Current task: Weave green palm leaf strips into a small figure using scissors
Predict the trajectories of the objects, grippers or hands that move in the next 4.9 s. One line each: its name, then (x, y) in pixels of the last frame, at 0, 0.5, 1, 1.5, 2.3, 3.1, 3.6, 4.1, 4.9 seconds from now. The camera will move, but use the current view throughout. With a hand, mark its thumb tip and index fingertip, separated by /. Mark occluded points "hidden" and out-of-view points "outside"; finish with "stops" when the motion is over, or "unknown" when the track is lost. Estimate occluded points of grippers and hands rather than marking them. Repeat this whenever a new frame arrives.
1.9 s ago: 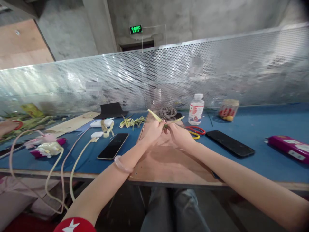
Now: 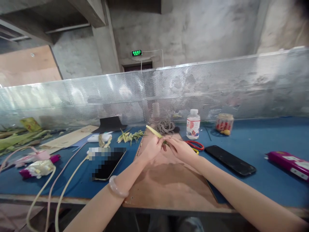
left hand: (166, 137)/(165, 145) (164, 137)/(163, 140) (163, 138)/(162, 144) (163, 138)/(161, 144) (170, 146)/(167, 148) (163, 139)/(162, 144) (164, 141)/(162, 146) (161, 137)/(163, 142) (163, 138)/(164, 143)

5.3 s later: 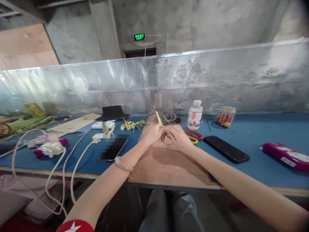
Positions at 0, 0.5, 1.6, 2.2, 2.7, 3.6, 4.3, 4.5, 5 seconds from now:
woven green palm leaf figure: (164, 132) (165, 128) (168, 130) stops
left hand: (165, 127)/(164, 131) (164, 132)/(163, 130) (167, 128)/(164, 133) (169, 131)/(169, 131) (169, 133)/(169, 131) (173, 131)/(170, 128) (173, 129)/(173, 131) (172, 130)/(172, 131) (172, 131)/(172, 133)
right hand: (168, 133)/(164, 132) (169, 132)/(167, 133) (171, 132)/(167, 130) (170, 129)/(168, 131) (168, 131)/(167, 128) (172, 127)/(170, 129) (173, 127)/(170, 129) (172, 127)/(171, 129) (170, 129)/(168, 130)

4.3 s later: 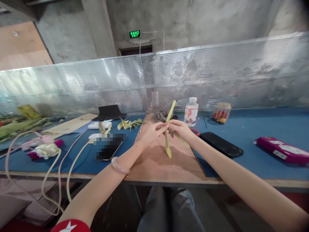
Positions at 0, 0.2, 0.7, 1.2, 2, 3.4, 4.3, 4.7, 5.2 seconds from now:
left hand: (168, 127)/(168, 129) (168, 128)/(168, 129) (168, 129)/(168, 131) (164, 130)/(165, 133) (163, 129)/(163, 130) (167, 129)/(162, 128) (164, 125)/(158, 125) stops
right hand: (168, 125)/(166, 127) (168, 125)/(167, 127) (166, 127)/(164, 129) (169, 126)/(170, 128) (167, 125)/(169, 127) (163, 132)/(163, 122) (170, 123)/(169, 116) (168, 128)/(167, 118) (166, 131)/(167, 118)

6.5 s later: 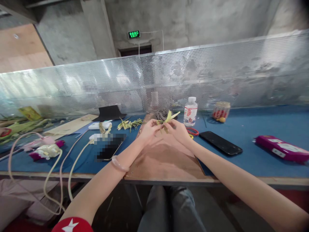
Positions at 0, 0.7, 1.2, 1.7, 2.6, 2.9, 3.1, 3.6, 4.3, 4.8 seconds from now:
woven green palm leaf figure: (165, 123) (166, 124) (165, 126) (164, 124) (164, 127) (165, 126) (164, 126) (160, 125) (159, 125) (151, 120)
left hand: (163, 126)/(158, 124) (165, 128)/(162, 125) (164, 126)/(162, 124) (164, 126)/(161, 123) (162, 124)/(164, 124) (163, 124)/(162, 126) (162, 123)/(161, 125) (156, 122)/(157, 123) (153, 121)/(154, 122) (143, 117)/(144, 118)
right hand: (165, 124)/(165, 126) (168, 123)/(172, 110) (172, 124)/(163, 119) (167, 123)/(163, 122) (167, 125)/(165, 127) (171, 121)/(166, 123) (171, 121)/(165, 117) (165, 127)/(162, 117) (167, 125)/(161, 123) (178, 117)/(173, 111)

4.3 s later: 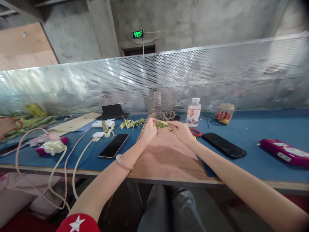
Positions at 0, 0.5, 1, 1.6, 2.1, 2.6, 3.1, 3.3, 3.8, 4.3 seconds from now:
woven green palm leaf figure: (162, 124) (154, 120) (163, 124) (163, 125) (160, 124) (162, 124) stops
left hand: (157, 121)/(157, 122) (147, 116)/(147, 117) (156, 120)/(157, 121) (155, 120)/(156, 121) (148, 117)/(149, 118) (153, 116)/(151, 116) (161, 120)/(164, 127) (160, 120)/(162, 126) (160, 121)/(162, 128) (161, 120)/(164, 128)
right hand: (170, 125)/(165, 123) (181, 118)/(177, 111) (166, 129)/(165, 116) (167, 134)/(164, 115) (167, 134)/(165, 115) (167, 133)/(168, 114) (165, 137)/(161, 120) (166, 132)/(161, 120) (167, 129)/(165, 116) (167, 131)/(165, 117)

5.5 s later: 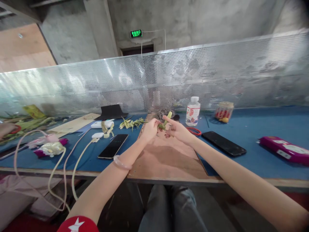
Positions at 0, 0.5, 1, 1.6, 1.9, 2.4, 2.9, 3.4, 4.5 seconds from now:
woven green palm leaf figure: (163, 125) (161, 125) (161, 125) (166, 124) (166, 123) (168, 122) (168, 122) (168, 123) (162, 123)
left hand: (159, 121)/(161, 124) (153, 119)/(156, 123) (156, 119)/(155, 118) (166, 125)/(162, 117) (166, 127)/(162, 112) (169, 127)/(166, 126) (165, 131)/(170, 125) (166, 123)/(169, 124) (163, 126)/(161, 122)
right hand: (165, 132)/(164, 117) (167, 134)/(163, 117) (168, 133)/(165, 116) (166, 127)/(165, 124) (168, 123)/(167, 121) (169, 123)/(169, 118) (169, 124)/(168, 117) (172, 124)/(167, 117) (162, 128)/(161, 115)

